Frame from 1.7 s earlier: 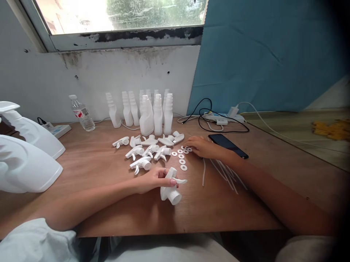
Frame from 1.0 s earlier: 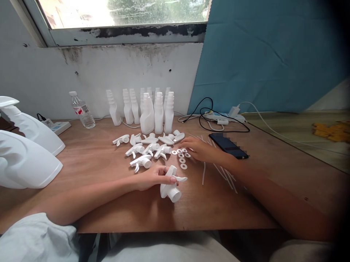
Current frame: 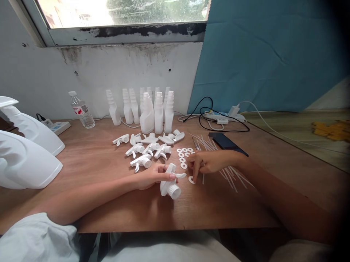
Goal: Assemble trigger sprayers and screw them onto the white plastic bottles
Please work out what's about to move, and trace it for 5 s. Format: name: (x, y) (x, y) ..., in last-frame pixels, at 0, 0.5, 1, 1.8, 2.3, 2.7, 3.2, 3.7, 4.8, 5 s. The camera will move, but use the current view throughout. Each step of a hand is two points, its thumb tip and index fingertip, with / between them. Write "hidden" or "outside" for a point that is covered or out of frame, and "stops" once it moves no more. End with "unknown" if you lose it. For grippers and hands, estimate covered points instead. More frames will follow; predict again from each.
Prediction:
white trigger sprayer head: (170, 183) (168, 173) (166, 166) (167, 167) (167, 168) (167, 168) (167, 168) (167, 167) (165, 166) (166, 164)
small clear-handled screwdriver: (196, 144) (199, 148) (211, 131) (191, 144) (189, 146) (197, 140) (194, 141) (201, 150) (188, 148) (186, 148)
white ring gasket: (192, 180) (194, 154) (194, 154) hidden hidden hidden hidden hidden hidden hidden
white ring gasket: (184, 166) (184, 166) (184, 166) (184, 166) (189, 167) (198, 157) (195, 159) hidden hidden hidden
white ring gasket: hidden (172, 175) (169, 166) (170, 166) (170, 166) (170, 166) (170, 167) (170, 165) (167, 164) (169, 162)
left hand: (177, 177)/(175, 179) (169, 161)/(173, 171) (166, 155)/(170, 164) (169, 157)/(170, 164) (169, 157)/(170, 164) (170, 157)/(170, 165) (170, 157)/(170, 165) (168, 156)/(170, 165) (168, 160)/(169, 164) (169, 155)/(168, 161)
right hand: (199, 170)/(195, 183) (201, 145)/(192, 148) (197, 136)/(200, 134) (182, 151)/(189, 150) (185, 154)/(191, 153) (192, 145)/(197, 143) (190, 146)/(194, 145) (188, 157)/(188, 158) (181, 150)/(182, 154) (180, 148)/(184, 151)

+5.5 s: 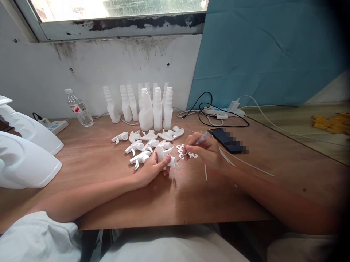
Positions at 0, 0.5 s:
white trigger sprayer head: (165, 156) (144, 132)
small clear-handled screwdriver: (197, 143) (192, 160)
white ring gasket: (176, 165) (196, 191)
left hand: (172, 156)/(168, 156) (150, 135)/(145, 130)
right hand: (187, 147)/(189, 150) (188, 172)/(195, 172)

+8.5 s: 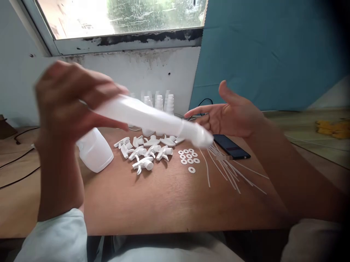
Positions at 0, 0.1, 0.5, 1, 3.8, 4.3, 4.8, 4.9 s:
white plastic bottle: (131, 113) (140, 113) (134, 93) (142, 115) (137, 119) stops
white trigger sprayer head: (199, 135) (197, 155) (186, 148) (193, 131) (214, 117) (192, 132) (173, 169) (171, 168)
left hand: (89, 73)/(103, 87) (122, 102)/(126, 96) (143, 108)/(154, 107) (150, 124)/(152, 112) (139, 119)/(133, 116) (187, 133)/(184, 118) (179, 172)/(182, 163) (178, 176)/(177, 167)
right hand: (213, 90)/(187, 123) (200, 111)/(181, 135) (187, 144)/(174, 146) (182, 137)/(182, 135) (215, 118)/(211, 125) (196, 130)/(196, 142) (207, 144)/(219, 149) (208, 152)/(219, 152)

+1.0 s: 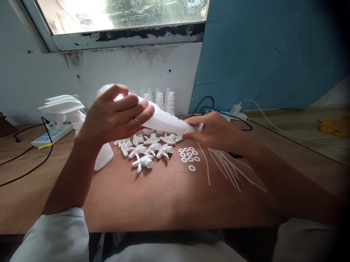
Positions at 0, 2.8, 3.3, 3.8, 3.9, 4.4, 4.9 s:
small clear-handled screwdriver: hidden hidden hidden (208, 141) (208, 142) (211, 137) (201, 180)
white trigger sprayer head: (194, 129) (216, 115) (193, 130) (173, 167) stops
left hand: (150, 121)/(152, 109) (139, 117)/(133, 114) (188, 131)/(185, 115) (179, 170)/(183, 161) (178, 174)/(178, 165) (183, 174)/(178, 165) (184, 172)/(179, 166)
right hand: (183, 135)/(183, 133) (216, 116)/(212, 123) (197, 128)/(196, 140) (208, 142)/(220, 147) (208, 150)/(220, 150) (193, 145)/(194, 146) (183, 172)/(184, 174)

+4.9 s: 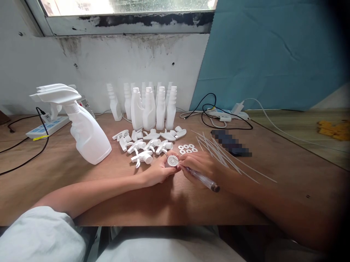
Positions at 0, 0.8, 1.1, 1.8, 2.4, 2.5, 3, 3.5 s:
small clear-handled screwdriver: (201, 178) (207, 160) (201, 147) (194, 146) (199, 139) (204, 133) (205, 133) (192, 148)
white trigger sprayer head: (172, 162) (174, 165) (176, 167) (174, 164) (174, 163) (174, 163) (153, 138) (153, 139)
white ring gasket: (173, 161) (175, 165) (177, 167) (174, 162) (182, 144) (186, 143) (183, 156) (179, 166)
left hand: (184, 169)/(179, 163) (185, 173)/(186, 163) (188, 177)/(190, 167) (186, 173)/(183, 164) (186, 172)/(183, 162) (186, 170)/(183, 157) (159, 144)/(159, 132) (157, 145)/(158, 133)
right hand: (183, 169)/(183, 171) (184, 159)/(190, 165) (183, 154)/(191, 157) (181, 151)/(187, 156) (188, 140)/(193, 145) (193, 136)/(199, 140) (191, 141)/(196, 143) (181, 158)/(187, 159)

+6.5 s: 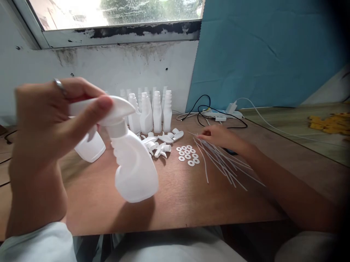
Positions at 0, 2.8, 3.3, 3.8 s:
white plastic bottle: hidden (117, 108) (120, 113) (123, 117)
white trigger sprayer head: hidden (282, 22) (244, 43) (236, 53)
right hand: (195, 138)/(204, 141) (306, 20)/(268, 66) (268, 46)/(260, 87) (252, 46)/(253, 72)

